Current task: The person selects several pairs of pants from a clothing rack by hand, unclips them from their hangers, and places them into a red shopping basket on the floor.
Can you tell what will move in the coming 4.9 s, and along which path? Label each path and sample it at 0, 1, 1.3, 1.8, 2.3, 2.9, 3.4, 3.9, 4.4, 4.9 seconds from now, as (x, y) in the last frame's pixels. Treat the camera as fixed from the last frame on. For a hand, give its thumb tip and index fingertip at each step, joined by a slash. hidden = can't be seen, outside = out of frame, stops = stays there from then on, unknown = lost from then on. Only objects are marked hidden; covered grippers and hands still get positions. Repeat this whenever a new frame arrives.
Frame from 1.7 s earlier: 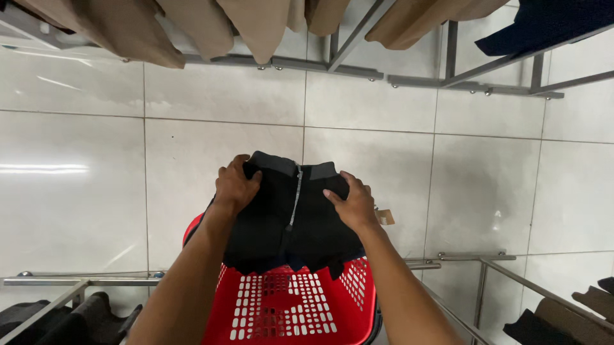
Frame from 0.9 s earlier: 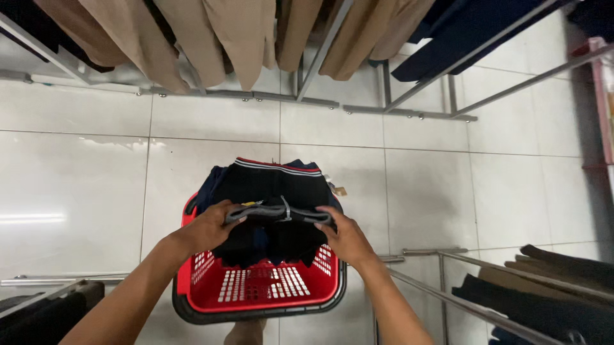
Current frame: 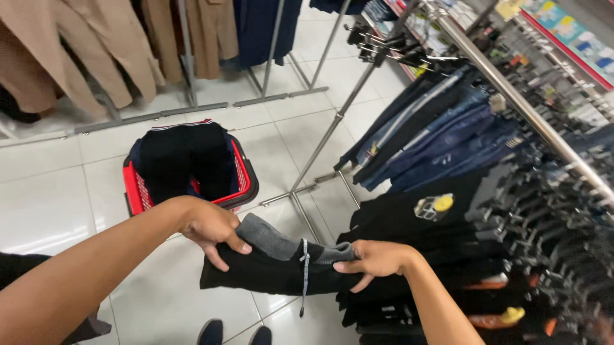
black pants with grey waistband: (278, 265) (305, 232) (289, 267) (295, 215) (270, 203) (314, 183) (351, 103) (362, 84) (368, 87) (344, 108)
black and metal clip hanger: hidden hidden hidden hidden hidden (414, 50) (414, 50) (412, 44) (420, 32) (398, 63)
left hand: (252, 250)/(237, 239) (274, 184)/(305, 164) (260, 246)/(254, 238) (255, 185)/(267, 187) (246, 162)/(275, 142) (305, 151)/(307, 156) (357, 88)/(353, 99) (364, 66)/(363, 78) (371, 64)/(371, 76) (350, 87)/(351, 93)
right hand: (334, 267)/(333, 279) (390, 235)/(382, 201) (341, 286)/(338, 284) (355, 242)/(344, 227) (347, 217)/(342, 186) (352, 181)/(355, 190) (403, 37)/(401, 28) (389, 46)/(387, 44) (400, 31)/(393, 29) (380, 59)/(374, 54)

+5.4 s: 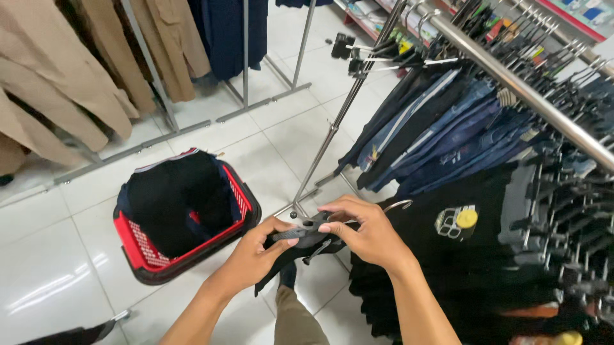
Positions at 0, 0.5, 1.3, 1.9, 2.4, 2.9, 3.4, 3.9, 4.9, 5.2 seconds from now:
black pants with grey waistband: (299, 251) outside outside outside outside outside outside outside outside outside
black and metal clip hanger: (341, 222) (322, 323) (296, 320) (242, 309) (213, 311) (248, 344) (258, 334) (262, 326) (297, 337) (308, 335)
left hand: (295, 238)/(295, 233) (280, 329)/(280, 331) (252, 344)/(253, 319) (184, 338)/(189, 310) (161, 329)/(169, 307) outside outside/(310, 326) outside/(313, 326) outside outside/(257, 327)
right hand: (322, 225)/(317, 213) (292, 331)/(287, 312) (351, 336)/(342, 306) (248, 314)/(273, 277) outside/(274, 318) outside/(296, 340) outside (329, 343)/(327, 336) outside outside/(401, 304)

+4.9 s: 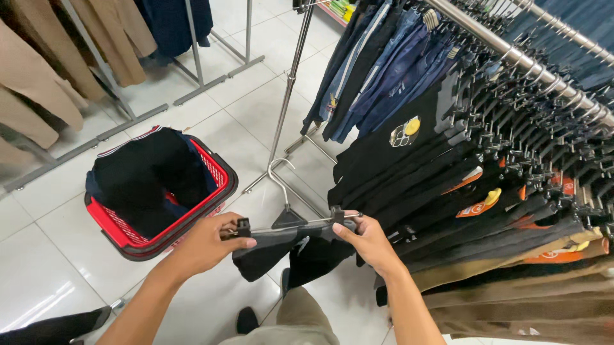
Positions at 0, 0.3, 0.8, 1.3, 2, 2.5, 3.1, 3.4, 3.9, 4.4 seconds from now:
black pants with grey waistband: (288, 251) (293, 244) (303, 193) (355, 79) (363, 28) (332, 74) (324, 89) (316, 89) (323, 100) (319, 88)
black and metal clip hanger: (289, 221) (297, 211) (320, 169) (369, 45) (371, 10) (366, 25) stops
left hand: (254, 243)/(249, 235) (258, 225)/(254, 213) (287, 174)/(280, 167) (338, 46)/(333, 34) (351, 9)/(344, 3) (317, 73)/(318, 80) (300, 90)/(300, 103) (280, 90)/(280, 93) (302, 116)/(301, 134) (299, 100)/(306, 116)
right hand: (334, 226)/(330, 222) (355, 205)/(366, 178) (331, 171)/(331, 162) (380, 99)/(380, 88) (339, 131)/(336, 131) (334, 93)/(331, 94) (328, 112)/(323, 112) (343, 111)/(337, 115) (330, 143)/(322, 151) (340, 124)/(328, 129)

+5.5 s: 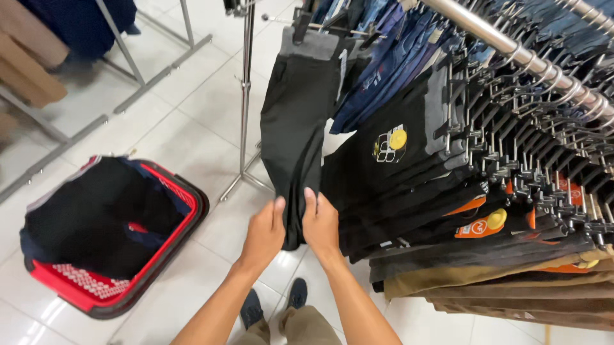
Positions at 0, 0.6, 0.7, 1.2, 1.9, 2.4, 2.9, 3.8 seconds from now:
black pants with grey waistband: (299, 129) (300, 138) (297, 144) (295, 154) (308, 182) (323, 200) (324, 212) (327, 212)
left hand: (281, 200)/(276, 224) (284, 237)/(280, 244) (270, 224)/(277, 236) (276, 229)/(271, 250) (292, 274)/(292, 277) (315, 314)/(321, 327) (328, 322)/(327, 332) (323, 337)/(323, 340)
right hand: (310, 193)/(306, 207) (330, 179)/(316, 180) (337, 193)/(315, 200) (305, 229)/(305, 251) (337, 264)/(325, 268) (352, 269)/(351, 294) (344, 309)/(342, 326) (363, 319)/(350, 327)

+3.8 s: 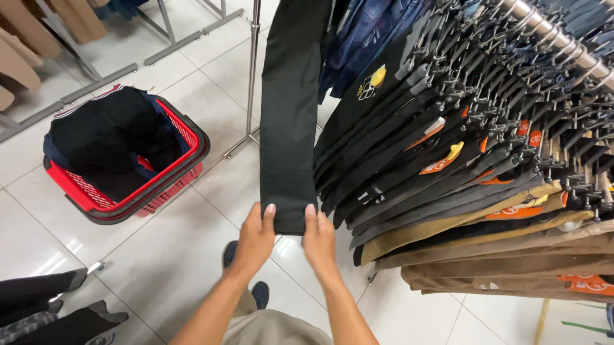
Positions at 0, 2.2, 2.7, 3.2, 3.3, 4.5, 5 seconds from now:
black pants with grey waistband: (292, 101) (282, 29) (277, 38) (292, 27) (293, 28) (309, 59) (316, 68)
left hand: (269, 206)/(271, 216) (298, 48)/(290, 40) (282, 40)/(271, 49) (291, 37)/(284, 43) (299, 50)/(292, 57) (286, 100)/(288, 115) (292, 87)/(292, 99)

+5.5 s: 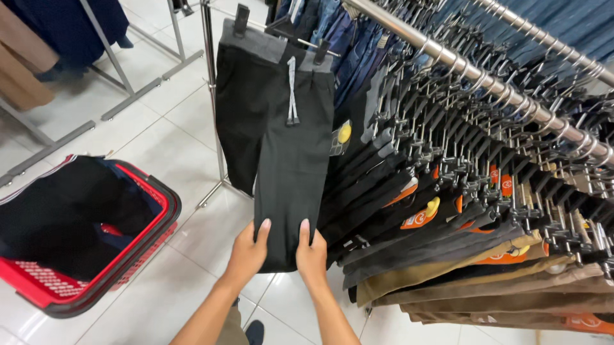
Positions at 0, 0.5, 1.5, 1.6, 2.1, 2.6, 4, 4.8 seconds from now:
black pants with grey waistband: (280, 149) (283, 160) (247, 178) (254, 182) (254, 180) (250, 190) (249, 173) (258, 161)
left hand: (267, 220)/(274, 219) (256, 211)/(267, 216) (229, 255)/(234, 266) (223, 287)/(200, 305) (221, 280)/(226, 285) (208, 305)/(207, 321) (229, 317)/(226, 330) (210, 275)/(202, 294)
right hand: (306, 221)/(297, 222) (314, 212)/(307, 212) (268, 261)/(256, 269) (278, 266)/(270, 295) (262, 288)/(255, 302) (250, 313)/(246, 330) (245, 320)/outside (254, 293)/(256, 323)

